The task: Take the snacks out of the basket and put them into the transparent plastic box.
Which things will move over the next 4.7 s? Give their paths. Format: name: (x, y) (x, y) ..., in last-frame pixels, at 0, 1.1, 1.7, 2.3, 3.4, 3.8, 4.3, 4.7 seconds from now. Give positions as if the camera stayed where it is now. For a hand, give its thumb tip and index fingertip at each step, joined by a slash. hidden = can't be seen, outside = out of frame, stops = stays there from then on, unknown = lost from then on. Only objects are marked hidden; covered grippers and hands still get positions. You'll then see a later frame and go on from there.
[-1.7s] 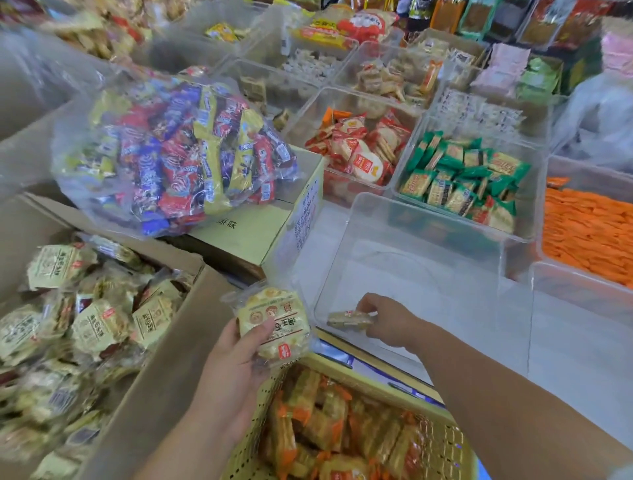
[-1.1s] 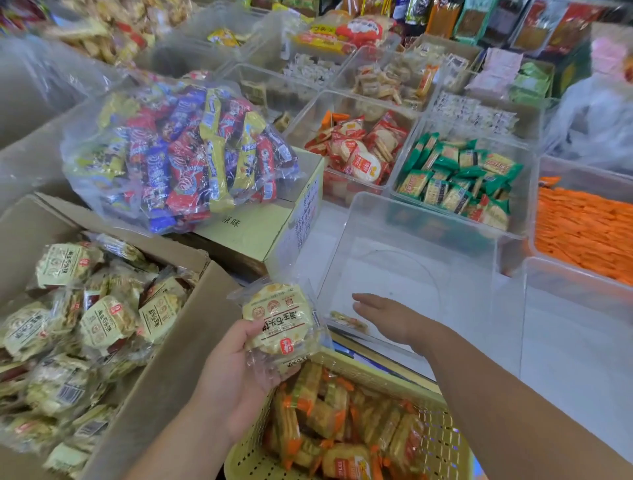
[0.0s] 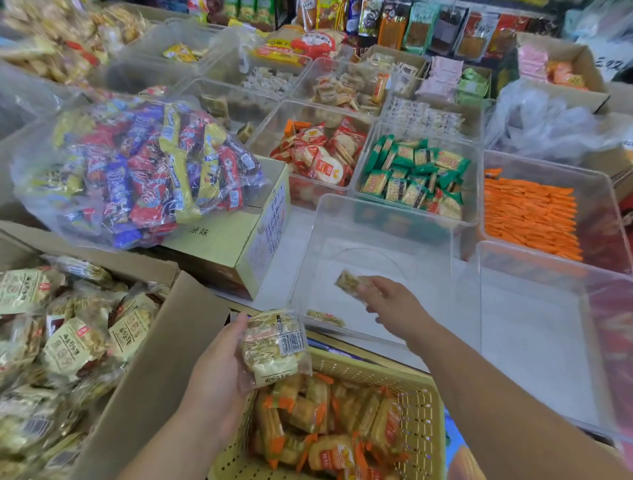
clear-wrapped cracker packet: (351, 285) hidden hidden hidden (324, 305) stops
clear-wrapped cracker packet: (275, 346) (318, 337) (398, 370) (353, 344) (324, 295) stops
left hand: (242, 316)/(268, 319) (305, 324)/(312, 315) (358, 378)/(364, 323) (333, 306)/(341, 307) (313, 311)/(288, 268) (215, 374)/(209, 344) outside outside
right hand: (359, 282)/(355, 281) (360, 354)/(358, 322) (429, 368)/(429, 331) (387, 365)/(381, 340) (333, 302)/(340, 284) (279, 346)/(282, 324) (38, 410)/(61, 386) (64, 394)/(95, 376)

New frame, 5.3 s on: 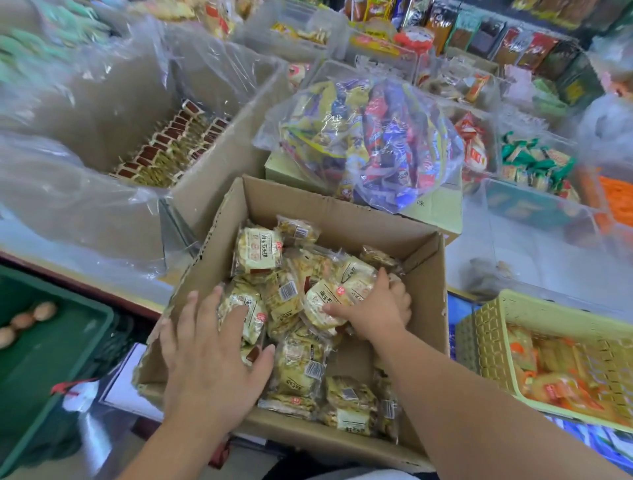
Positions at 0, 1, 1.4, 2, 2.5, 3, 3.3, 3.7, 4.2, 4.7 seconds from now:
clear-wrapped cracker packet: (354, 284) (415, 296) (453, 286) (604, 305) (582, 282) (512, 245) (483, 252) (482, 258) hidden hidden
clear-wrapped cracker packet: hidden (295, 309) (341, 284) (556, 309) (542, 286) (519, 260) (514, 263) (515, 264) (578, 266) (595, 253)
left hand: (267, 350)/(241, 316) (305, 304)/(286, 280) (354, 275)/(324, 257) (566, 295)/(549, 281) (559, 274)/(516, 270) (532, 249)/(498, 248) (526, 255)/(495, 253) (523, 254)/(495, 252) (570, 239)/(540, 251) (535, 248)/(542, 248)
right hand: (322, 302)/(385, 268) (424, 291)/(412, 286) (472, 284)/(447, 274) outside/(601, 288) (611, 282)/(607, 254) (531, 254)/(522, 238) (503, 251)/(493, 246) (513, 269)/(486, 252) (618, 278)/(572, 247) (591, 259)/(587, 243)

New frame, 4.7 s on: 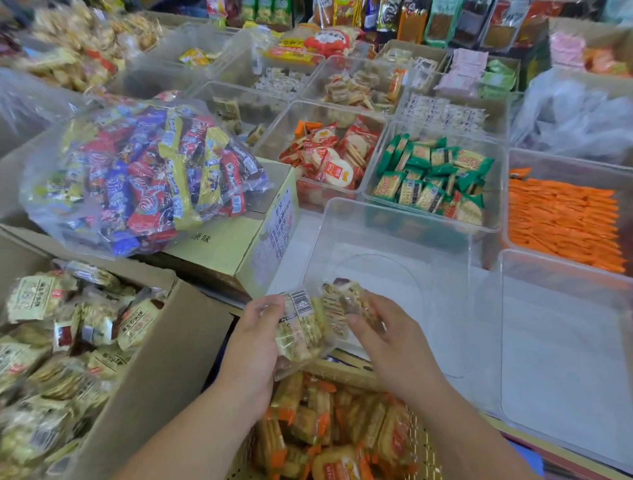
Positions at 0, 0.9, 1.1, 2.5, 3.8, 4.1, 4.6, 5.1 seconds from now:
clear-wrapped cracker packet: (353, 305) (338, 280) hidden (338, 279) stops
clear-wrapped cracker packet: (300, 328) (274, 291) (324, 302) (340, 269) stops
clear-wrapped cracker packet: hidden hidden hidden hidden hidden hidden (54, 469) (66, 454)
left hand: (278, 298)/(288, 297) (273, 306)/(275, 280) (302, 323)/(332, 313) (330, 320)/(294, 267) (5, 436)/(10, 388) (10, 477)/(68, 388) outside/(67, 405) outside/(53, 414)
right hand: (348, 313)/(346, 291) (342, 277)/(346, 264) (355, 270)/(336, 279) (341, 267)/(347, 273) (48, 439)/(97, 406) (61, 429)/(85, 401) outside/(82, 448) (54, 473)/(93, 414)

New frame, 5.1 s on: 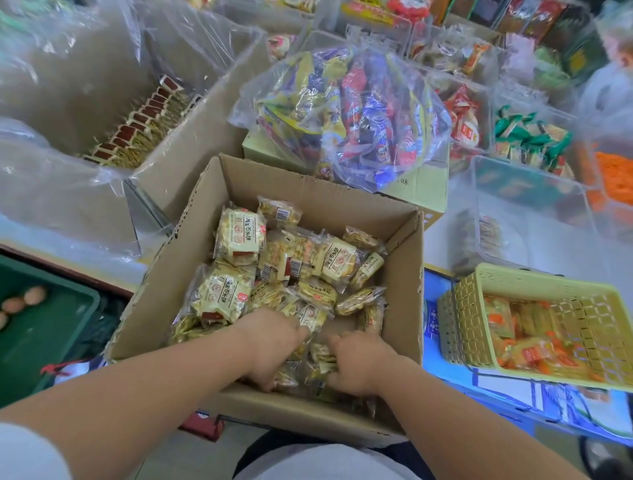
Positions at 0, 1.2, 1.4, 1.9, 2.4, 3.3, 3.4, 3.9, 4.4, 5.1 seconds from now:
clear-wrapped cracker packet: (322, 364) (391, 280) (421, 266) (545, 285) (592, 252) (524, 194) (500, 197) (470, 218) stops
clear-wrapped cracker packet: hidden hidden hidden hidden (538, 278) (503, 224) (504, 223) (498, 223) (510, 220) outside
clear-wrapped cracker packet: hidden (296, 287) (324, 267) (478, 274) (517, 260) hidden hidden hidden hidden (559, 254)
left hand: (267, 378)/(297, 334) (296, 291)/(273, 259) (325, 276)/(303, 264) (543, 298)/(468, 261) (570, 275)/(513, 261) (524, 214)/(474, 207) (528, 212)/(472, 206) (518, 215)/(475, 211) (530, 211)/(486, 207) (567, 224)/(542, 240)
right hand: (329, 376)/(324, 334) (408, 284)/(412, 258) (440, 270)/(436, 249) (561, 292)/(554, 263) (630, 278)/(625, 221) (524, 199)/(533, 200) (501, 200)/(509, 200) (471, 213)/(460, 213) (494, 201)/(483, 194) outside

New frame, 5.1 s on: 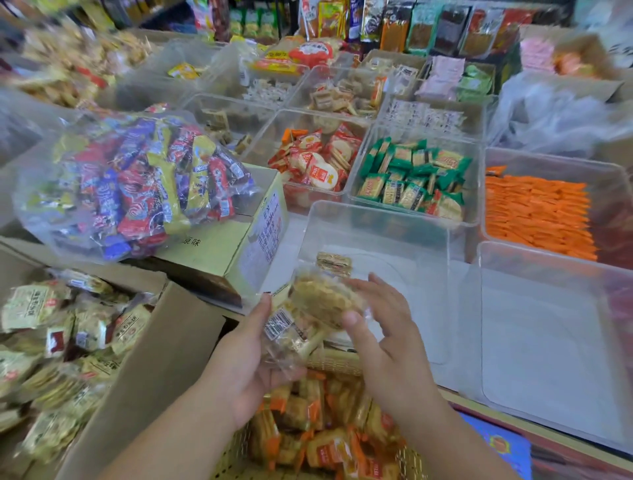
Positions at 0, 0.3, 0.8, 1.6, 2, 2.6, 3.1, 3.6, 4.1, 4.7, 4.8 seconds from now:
clear-wrapped cracker packet: (324, 300) (347, 317) (345, 307) (331, 251) stops
clear-wrapped cracker packet: (289, 330) (291, 319) (292, 305) (275, 271) (275, 269) (346, 297) (330, 321) (354, 280) (356, 224) (332, 245) (330, 244)
clear-wrapped cracker packet: hidden hidden hidden hidden hidden (288, 312) (287, 288) (280, 265) (275, 249) stops
left hand: (273, 295)/(296, 308) (297, 303)/(300, 302) (313, 299)/(305, 295) (266, 258)/(258, 255) (266, 259)/(261, 254) (274, 276)/(284, 282) (314, 296)/(291, 272) (368, 299)/(354, 245) (283, 257)/(274, 238) (279, 262)/(278, 239) (288, 269)/(289, 239)
right hand: (344, 310)/(332, 289) (379, 290)/(347, 295) (328, 358)/(335, 300) (343, 247)/(339, 245) (336, 258)/(341, 238) (376, 298)/(361, 298) (377, 306)/(366, 306) (376, 252)/(339, 263) (356, 227)/(355, 222) (328, 249)/(331, 235) (331, 243)/(337, 233)

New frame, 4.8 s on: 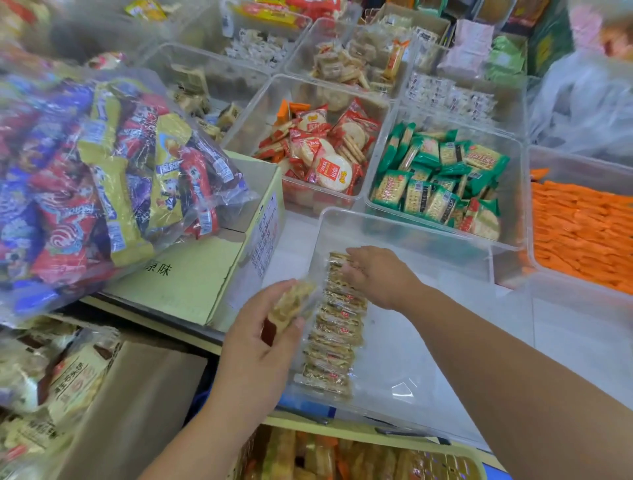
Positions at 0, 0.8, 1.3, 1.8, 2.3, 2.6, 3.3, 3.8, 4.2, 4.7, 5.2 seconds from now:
clear-wrapped cracker packet: (291, 304) (393, 382) (357, 245) (346, 251) (340, 251) (352, 249) (352, 249) hidden hidden hidden hidden
left hand: (298, 321)/(302, 284) (382, 402)/(367, 316) (340, 388)/(283, 301) (337, 388)/(281, 297) (335, 388)/(281, 299) (336, 383)/(283, 296) outside outside outside outside outside
right hand: (344, 265)/(348, 248) (414, 383)/(407, 350) (364, 249)/(369, 247) (354, 245)/(356, 245) (353, 235)/(351, 255) (383, 261)/(393, 265) outside outside outside outside outside

